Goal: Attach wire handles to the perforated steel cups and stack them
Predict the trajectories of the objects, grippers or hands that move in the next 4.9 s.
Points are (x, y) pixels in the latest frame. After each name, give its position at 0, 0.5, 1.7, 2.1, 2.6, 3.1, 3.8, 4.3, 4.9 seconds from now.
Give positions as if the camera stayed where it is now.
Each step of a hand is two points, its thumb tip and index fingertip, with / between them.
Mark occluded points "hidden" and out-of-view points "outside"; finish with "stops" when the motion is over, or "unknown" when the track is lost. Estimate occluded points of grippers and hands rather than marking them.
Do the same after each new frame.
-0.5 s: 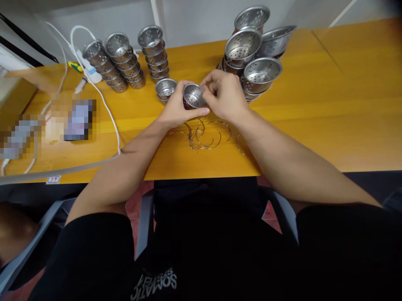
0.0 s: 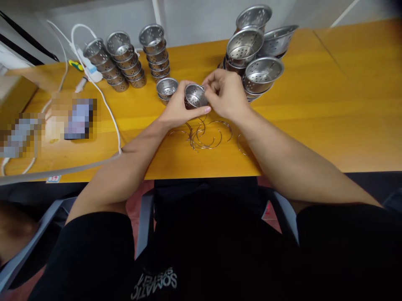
perforated steel cup: (195, 96) hidden (190, 92) (190, 90) (191, 76) outside (257, 7) stops
perforated steel cup: (166, 88) (166, 88) (166, 88) (166, 88) (166, 88) (166, 88) (166, 88) (171, 87) (175, 89)
curved wire handle: (205, 90) (204, 100) (203, 102) (201, 94) (202, 81) hidden hidden hidden hidden
right hand: (191, 89)/(201, 92) (190, 93)/(202, 91) (189, 99)/(194, 88) (193, 105)/(185, 91) (198, 97)/(188, 86) outside (270, 19)/(263, 12) (238, 89)/(225, 90) (247, 131)/(257, 135)

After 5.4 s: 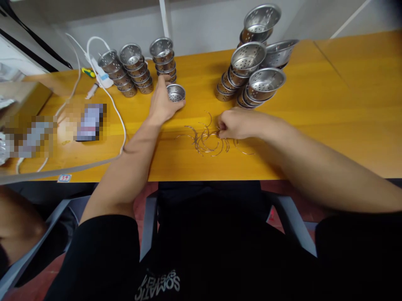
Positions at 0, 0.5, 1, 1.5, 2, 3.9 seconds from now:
perforated steel cup: (175, 94) (178, 96) (176, 93) (176, 91) (175, 84) hidden
curved wire handle: (219, 132) (208, 124) (205, 116) (207, 112) (208, 105) (207, 100)
left hand: (182, 100)/(171, 78) (188, 106)/(175, 90) (185, 105)/(176, 87) (191, 99)/(174, 84) (190, 93)/(177, 71) unknown
right hand: (222, 133)/(226, 135) (210, 127)/(212, 123) (200, 121)/(206, 113) (198, 116)/(207, 108) (197, 104)/(203, 99) (195, 104)/(205, 95)

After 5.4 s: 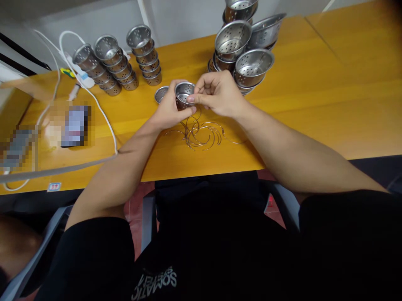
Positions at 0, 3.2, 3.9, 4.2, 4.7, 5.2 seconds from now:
perforated steel cup: (185, 94) outside outside stops
perforated steel cup: (161, 95) (161, 95) (161, 95) (165, 95) (169, 90) (169, 90)
left hand: (193, 111)/(188, 85) (189, 96)/(181, 76) (181, 97)/(171, 70) (172, 107)/(160, 80) (179, 101)/(167, 73) (180, 102)/(169, 77)
right hand: (179, 103)/(195, 97) outside unknown

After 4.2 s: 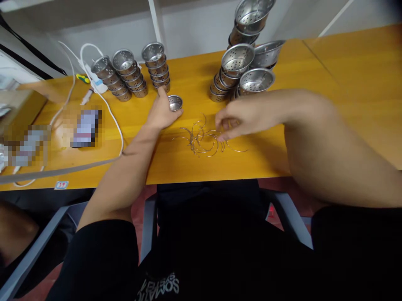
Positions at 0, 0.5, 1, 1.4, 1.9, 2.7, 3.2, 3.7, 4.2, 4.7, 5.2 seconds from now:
perforated steel cup: (175, 104) (179, 99) (180, 99) (181, 98) (180, 97) (182, 94) (180, 94) (181, 94) (183, 93) (183, 97) (194, 103)
curved wire handle: hidden (219, 136) (212, 133) (204, 120) (197, 105) (203, 101) (204, 100) (203, 96) (205, 99) (204, 100) (206, 105)
left hand: (178, 113)/(168, 89) (185, 108)/(175, 83) (186, 109)/(177, 86) (189, 109)/(176, 81) (198, 107)/(183, 89) (195, 104)/(182, 79) (192, 113)/(179, 85) unknown
right hand: (216, 137)/(221, 133) (222, 137)/(226, 140) (217, 135)/(218, 135) (209, 123)/(206, 123) (185, 104)/(190, 102) (188, 102)/(193, 97) (196, 97)/(197, 97) (196, 96)/(198, 94) (196, 95)/(199, 94) (195, 96)/(200, 96) (192, 98)/(200, 99)

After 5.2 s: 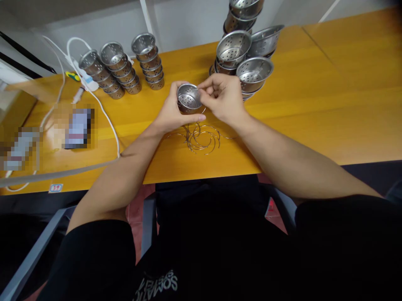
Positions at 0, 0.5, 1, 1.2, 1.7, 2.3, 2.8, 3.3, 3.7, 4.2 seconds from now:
perforated steel cup: (189, 98) (189, 97) (189, 97) (190, 98) (192, 100) (187, 101) (187, 101) (181, 93) stops
curved wire handle: (202, 100) (203, 101) (203, 98) (202, 95) (205, 100) (193, 95) (193, 97) hidden hidden hidden
left hand: (202, 121)/(189, 86) (201, 118)/(188, 86) (202, 117)/(189, 86) (201, 120)/(190, 88) (201, 121)/(193, 88) (196, 119)/(192, 93) (198, 117)/(191, 92) (197, 106)/(184, 82) (200, 104)/(184, 79) (199, 104)/(184, 77)
right hand: (186, 93)/(195, 94) (187, 91)/(196, 92) (187, 88)/(195, 90) (188, 85)/(195, 89) (190, 85)/(195, 87) (186, 101)/(199, 97) (185, 106)/(196, 100) (187, 99)/(190, 97) (186, 109)/(184, 101) (185, 108)/(185, 101)

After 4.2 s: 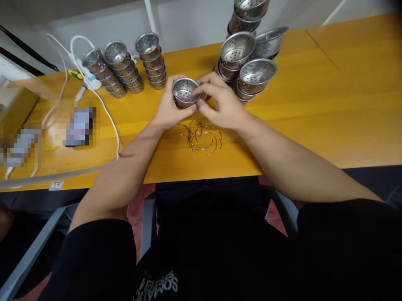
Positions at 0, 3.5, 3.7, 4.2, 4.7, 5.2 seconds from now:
perforated steel cup: (186, 92) (240, 35) stops
perforated steel cup: (147, 44) hidden (146, 50) (141, 45) (175, 81) (172, 84)
short stack of steel cups: (151, 58) hidden (155, 63) (152, 60) (178, 93) (177, 99)
right hand: (187, 108)/(187, 101) outside outside/(227, 281) (268, 249)/(219, 210) (199, 124)/(197, 120) (197, 126)/(206, 120)

